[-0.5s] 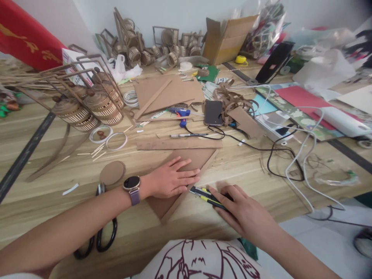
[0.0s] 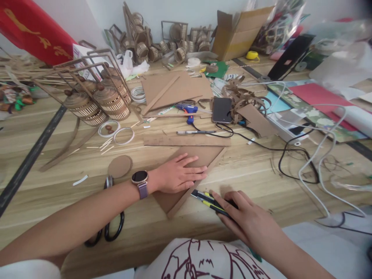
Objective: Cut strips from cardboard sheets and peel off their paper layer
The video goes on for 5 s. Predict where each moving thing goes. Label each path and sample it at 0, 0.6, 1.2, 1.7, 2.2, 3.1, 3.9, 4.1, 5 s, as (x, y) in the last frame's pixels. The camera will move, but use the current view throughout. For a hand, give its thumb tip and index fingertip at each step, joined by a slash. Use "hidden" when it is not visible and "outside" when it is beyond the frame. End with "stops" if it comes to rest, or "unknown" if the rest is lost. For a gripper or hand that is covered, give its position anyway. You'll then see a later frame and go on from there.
black and yellow utility knife: (214, 205) (201, 214) (191, 229) (239, 181) (265, 169) (263, 167) stops
tapered brown cardboard sheet: (184, 174) (184, 174) (184, 174) (183, 175) (175, 159) stops
narrow corrugated cardboard strip: hidden hidden (197, 182) (197, 182) (197, 182) (194, 156) (261, 172) (249, 167) (193, 143)
left hand: (193, 185)/(206, 177) (195, 190)/(206, 177) (195, 191)/(205, 177) (200, 199)/(202, 170) (172, 178)/(171, 177) (170, 181)/(173, 176) (152, 217)/(161, 215) (174, 195)/(182, 195) (196, 174)/(195, 178)
right hand: (222, 212)/(211, 192) (210, 220)/(198, 204) (207, 222)/(192, 216) (247, 193)/(240, 170) (231, 168)/(227, 155) (221, 168)/(219, 171) (289, 202)/(287, 199) unknown

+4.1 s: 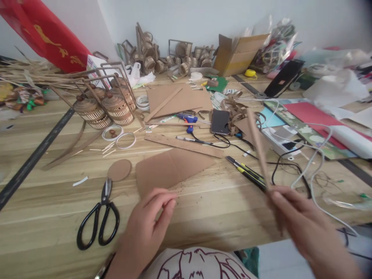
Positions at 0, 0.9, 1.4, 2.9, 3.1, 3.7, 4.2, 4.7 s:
narrow corrugated cardboard strip: (244, 178) (191, 151) (191, 151) (157, 150) (157, 150) (155, 142) (172, 148) (182, 152)
left hand: (170, 201)/(178, 201) (192, 182)/(191, 185) (191, 182)/(190, 186) (177, 169)/(173, 175) (178, 170)/(173, 175) (179, 172)/(173, 178) (180, 172)/(179, 174) (179, 180)/(183, 180)

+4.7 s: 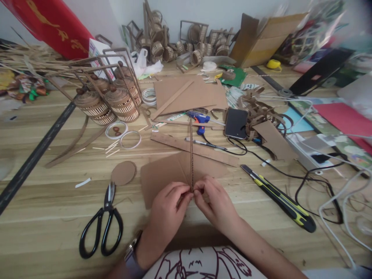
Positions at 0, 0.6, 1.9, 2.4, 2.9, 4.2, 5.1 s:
narrow corrugated cardboard strip: (192, 159) (198, 159) (202, 159) (199, 156) (206, 153) (194, 157) (196, 159)
left hand: (188, 193)/(193, 193) (186, 194)/(193, 200) (190, 193)/(190, 200) (192, 190)/(196, 196) (191, 190)/(196, 198) (195, 192)/(199, 198) (197, 191)/(200, 201)
right hand: (197, 189)/(195, 195) (196, 190)/(194, 197) (196, 193)/(194, 191) (196, 191)/(192, 194) (199, 191)/(196, 193) (200, 196)/(195, 197) (201, 195)/(196, 193)

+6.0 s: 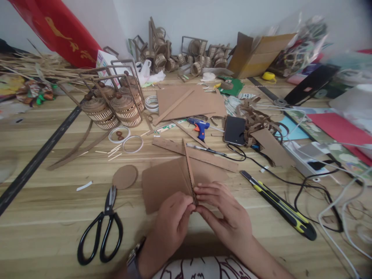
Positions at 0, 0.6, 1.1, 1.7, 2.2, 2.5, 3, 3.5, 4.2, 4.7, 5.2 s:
right hand: (197, 203)/(197, 203) (202, 201)/(198, 204) (200, 203)/(198, 205) (202, 202)/(199, 207) (207, 199)/(204, 204) (203, 202)/(199, 205) (199, 204)/(196, 201) (198, 204)/(200, 197) (205, 204)/(201, 191) (205, 200)/(195, 190) (207, 201)/(197, 193)

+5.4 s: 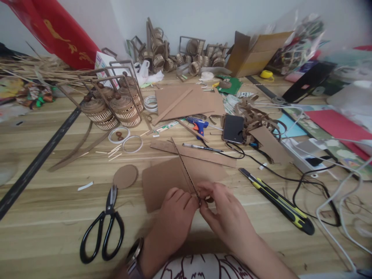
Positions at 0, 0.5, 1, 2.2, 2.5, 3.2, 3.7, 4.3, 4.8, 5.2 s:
narrow corrugated cardboard strip: (187, 171) (192, 170) (196, 168) (198, 170) (198, 170) (200, 167) (199, 172) (198, 168) (200, 172) (198, 167)
left hand: (196, 203)/(196, 209) (198, 201)/(197, 207) (192, 198)/(196, 208) (195, 198)/(198, 213) (195, 200)/(197, 217) (197, 200)/(199, 211) (197, 201)/(199, 217) (196, 199)/(199, 210) (199, 203)/(203, 218) (196, 199)/(199, 211)
right hand: (208, 199)/(198, 192) (205, 197)/(200, 197) (202, 198)/(196, 200) (202, 198)/(209, 179) (204, 196)/(212, 182) (201, 200)/(203, 184) (204, 199)/(203, 198) (200, 200)/(199, 191) (209, 195)/(213, 200) (199, 201)/(199, 199)

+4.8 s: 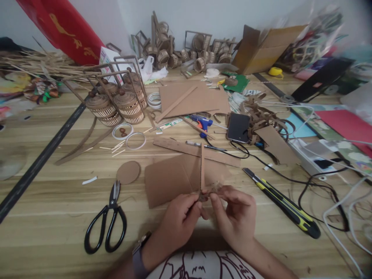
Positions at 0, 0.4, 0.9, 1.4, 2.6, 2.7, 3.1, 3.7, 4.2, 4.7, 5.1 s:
narrow corrugated cardboard strip: (202, 170) (201, 166) (204, 169) (201, 165) (196, 172) (202, 163) (198, 170) (198, 166) (201, 172) (200, 169) (195, 176)
left hand: (201, 201)/(204, 216) (198, 197)/(200, 209) (200, 202)/(204, 217) (197, 198)/(199, 211) (202, 200)/(206, 203) (200, 198)/(205, 204) (199, 201)/(202, 217) (198, 198)/(204, 205) (199, 202)/(200, 219) (197, 197)/(200, 211) (196, 196)/(196, 208)
right hand: (211, 194)/(215, 199) (201, 200)/(201, 197) (210, 197)/(214, 206) (203, 201)/(203, 203) (209, 204)/(208, 209) (207, 203)/(203, 206) (210, 202)/(205, 201) (205, 201)/(199, 198) (212, 200)/(213, 205) (206, 201)/(207, 191) (203, 200)/(213, 180)

